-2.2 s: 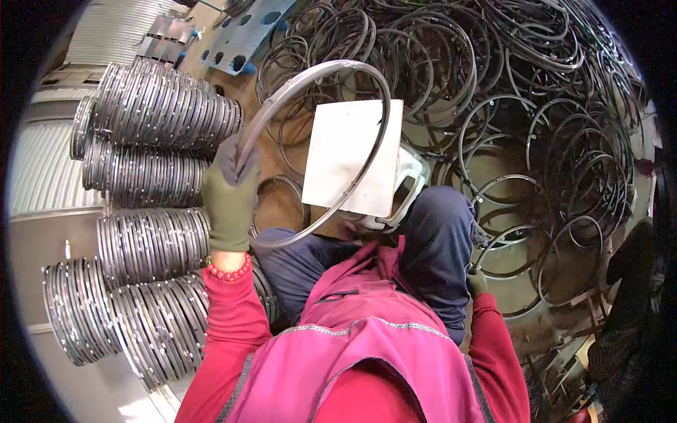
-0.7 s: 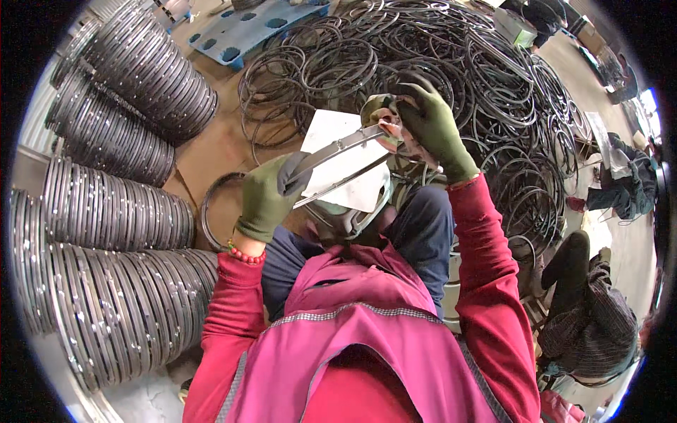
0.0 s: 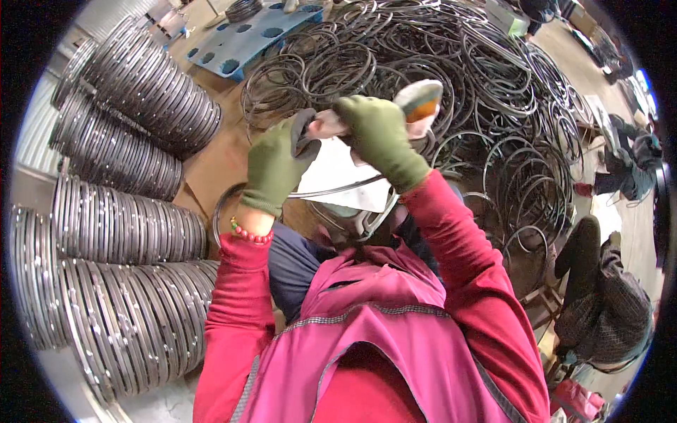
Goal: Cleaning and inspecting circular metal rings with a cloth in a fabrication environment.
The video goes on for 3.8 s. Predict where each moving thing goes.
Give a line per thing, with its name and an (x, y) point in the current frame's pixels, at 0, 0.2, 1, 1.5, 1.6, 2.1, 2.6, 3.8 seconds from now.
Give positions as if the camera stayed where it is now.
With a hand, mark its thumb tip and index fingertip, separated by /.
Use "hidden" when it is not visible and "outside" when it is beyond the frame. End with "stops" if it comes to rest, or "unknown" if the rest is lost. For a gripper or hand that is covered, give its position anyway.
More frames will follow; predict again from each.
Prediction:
dark gray metal ring: (333, 157) (347, 157) (336, 161) (333, 165) (329, 167) (327, 164) (345, 161) (338, 162)
multicolored striped cloth: (381, 118) (383, 115) (388, 134) (412, 149) (409, 152) (399, 154) (405, 131) (433, 76)
left hand: (317, 142)/(312, 114) (307, 138)/(303, 122) (292, 149)/(290, 133) (265, 169)/(266, 151) (262, 168)/(263, 149) (335, 143)/(334, 126) (309, 146)/(307, 124) (294, 151)/(288, 136)
right hand: (341, 123)/(343, 113) (337, 124)/(335, 114) (374, 133)/(378, 114) (394, 147)/(404, 132) (392, 150)/(401, 133) (377, 152)/(390, 136) (391, 140)/(394, 111) (476, 49)/(471, 35)

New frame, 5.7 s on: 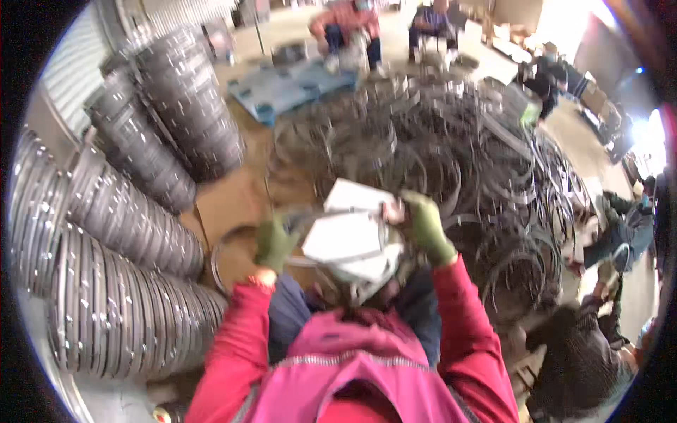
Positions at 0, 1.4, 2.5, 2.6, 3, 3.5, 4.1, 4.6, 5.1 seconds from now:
dark gray metal ring: (344, 235) (344, 231) (340, 232) (340, 226) (364, 223) (359, 229) (354, 228) (358, 233) (352, 235)
multicolored striped cloth: (394, 213) (396, 223) (399, 226) (404, 215) (404, 205) (386, 207) (488, 208) (450, 200) (423, 244)
left hand: (304, 223)/(304, 207) (300, 217)/(309, 201) (283, 214)/(291, 197) (281, 211)/(287, 193) (346, 210)/(348, 169) (321, 207)/(324, 190) (312, 212)/(314, 195) (310, 221)/(315, 203) (310, 225)/(316, 207)
right hand: (393, 213)/(398, 196) (393, 228)/(401, 202) (400, 228)/(409, 204) (405, 220)/(413, 197) (411, 212)/(418, 187) (398, 216)/(402, 190) (501, 201)/(492, 188) (462, 191)/(452, 180) (417, 225)/(412, 202)

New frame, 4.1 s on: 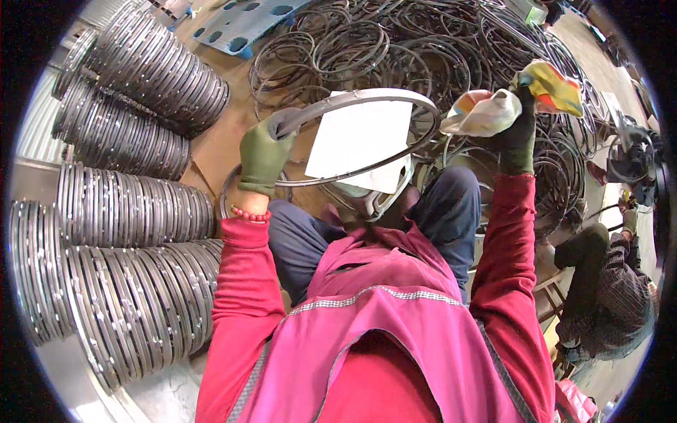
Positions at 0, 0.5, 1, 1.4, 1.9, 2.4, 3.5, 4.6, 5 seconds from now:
dark gray metal ring: (349, 139) (355, 144) (346, 147) (348, 148) (344, 155) (340, 153) (341, 141) (318, 140) (337, 127)
multicolored striped cloth: (508, 103) (461, 93) (436, 146) (406, 151) (389, 167) (389, 168) (403, 141) (373, 135) (403, 129)
left hand: (295, 131)/(293, 111) (295, 142)/(296, 120) (295, 147)/(296, 124) (316, 149)/(311, 110) (332, 155)/(331, 144) (289, 143)/(292, 137) (268, 142)/(267, 123) (243, 146)/(242, 130) (236, 135)/(236, 126)
right hand: (523, 95)/(510, 80) (475, 82)/(459, 69) (425, 124)/(414, 96) (418, 130)/(419, 111) (396, 147)/(397, 127) (399, 143)/(398, 125) (412, 126)/(416, 99) (390, 131)/(388, 104) (414, 114)/(413, 98)

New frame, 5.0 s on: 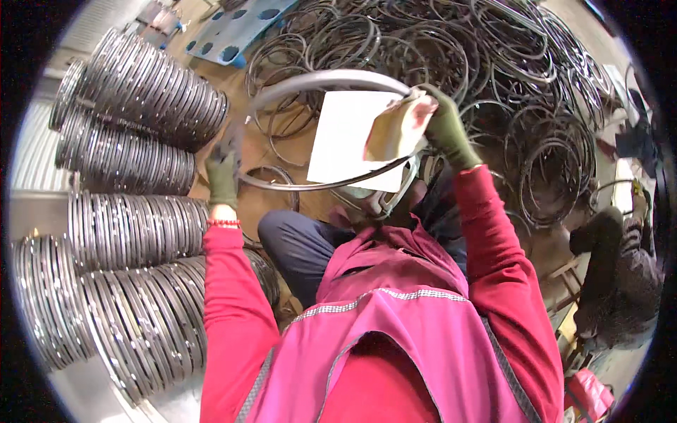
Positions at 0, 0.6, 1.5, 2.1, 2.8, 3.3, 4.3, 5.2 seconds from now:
dark gray metal ring: (332, 131) (344, 115) (351, 140) (339, 140) (324, 136) (302, 141) (366, 140) (350, 149)
multicolored striped cloth: (402, 127) (423, 99) (411, 136) (392, 136) (380, 130) (396, 148) (458, 39) (380, 110)
left hand: (233, 148)/(231, 139) (256, 131)/(256, 118) (285, 141)/(286, 114) (270, 142)/(274, 119) (258, 138)/(248, 115) (289, 115)/(289, 101) (298, 124)/(291, 105) (297, 133)/(289, 112)
right hand: (412, 110)/(409, 93) (438, 76)/(434, 66) (419, 127)/(418, 92) (407, 119)/(396, 95) (400, 120)/(398, 101) (411, 132)/(403, 118) (485, 15)/(480, 17) (401, 88)/(393, 42)

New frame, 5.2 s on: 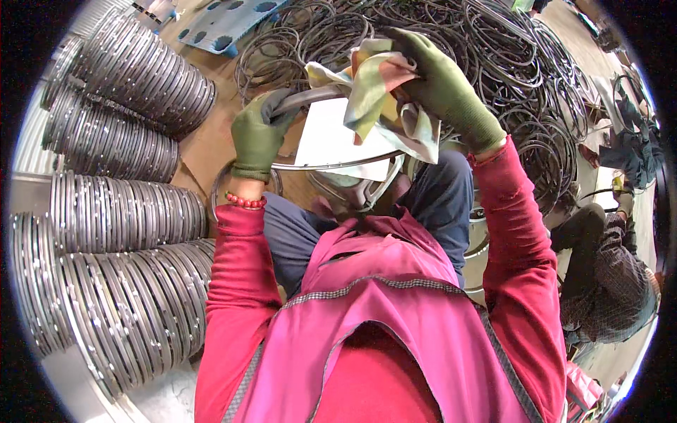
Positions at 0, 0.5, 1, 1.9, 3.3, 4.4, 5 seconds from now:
dark gray metal ring: (344, 129) (339, 135) (328, 138) (316, 135) (309, 135) (333, 98) (253, 58)
multicolored striped cloth: (376, 93) (354, 110) (368, 103) (374, 105) (383, 100) (394, 94) (319, 79)
left hand: (292, 113)/(286, 93) (290, 120)/(291, 100) (276, 117)/(278, 97) (255, 123)/(257, 100) (241, 135)/(240, 115) (324, 173)/(334, 173) (286, 147)/(298, 149)
right hand: (396, 74)/(392, 33) (360, 111)/(363, 90) (384, 115)/(387, 83) (382, 124)/(385, 95) (384, 124)/(388, 93) (393, 106)/(396, 84) (314, 119)/(307, 89)

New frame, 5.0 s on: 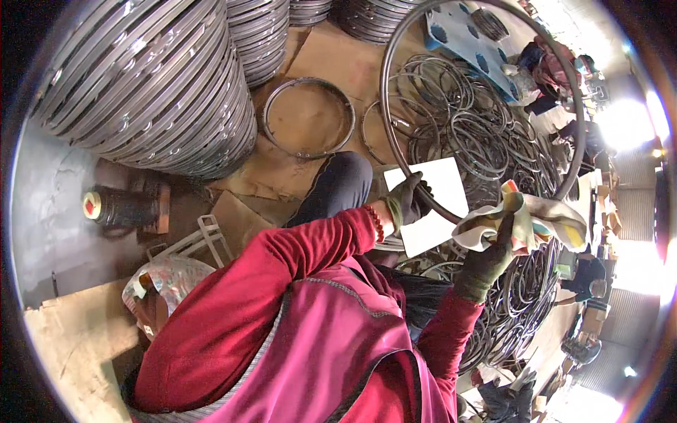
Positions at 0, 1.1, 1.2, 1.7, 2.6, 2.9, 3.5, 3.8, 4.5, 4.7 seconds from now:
dark gray metal ring: (482, 111) (323, 105) (323, 105) (314, 109) (313, 126) (301, 115) (330, 117) stops
multicolored striped cloth: (518, 223) (347, 200) (348, 200) (343, 203) (335, 208) (325, 196) (471, 247) (480, 229) (467, 223) (462, 219)
metal ring with small tabs: (401, 131) (401, 131) (401, 131) (401, 131) (401, 131) (401, 131) (401, 131) (410, 120) (408, 118) (424, 103)
left hand: (417, 170)/(420, 182) (276, 125)/(283, 135) (276, 126)/(283, 134) (270, 129)/(275, 132) (269, 164)/(272, 164) (273, 144)/(268, 139) (361, 177)/(358, 182) (336, 144)/(336, 148) (368, 102)/(369, 105) (385, 81)/(382, 86)
right hand: (488, 224)/(505, 210) (350, 213)/(359, 196) (348, 216)/(358, 196) (345, 220)/(354, 195) (347, 221)/(349, 197) (344, 216)/(338, 189) (468, 245)/(469, 246) (478, 234)/(479, 232) (467, 224)/(461, 222) (463, 221)/(462, 216)

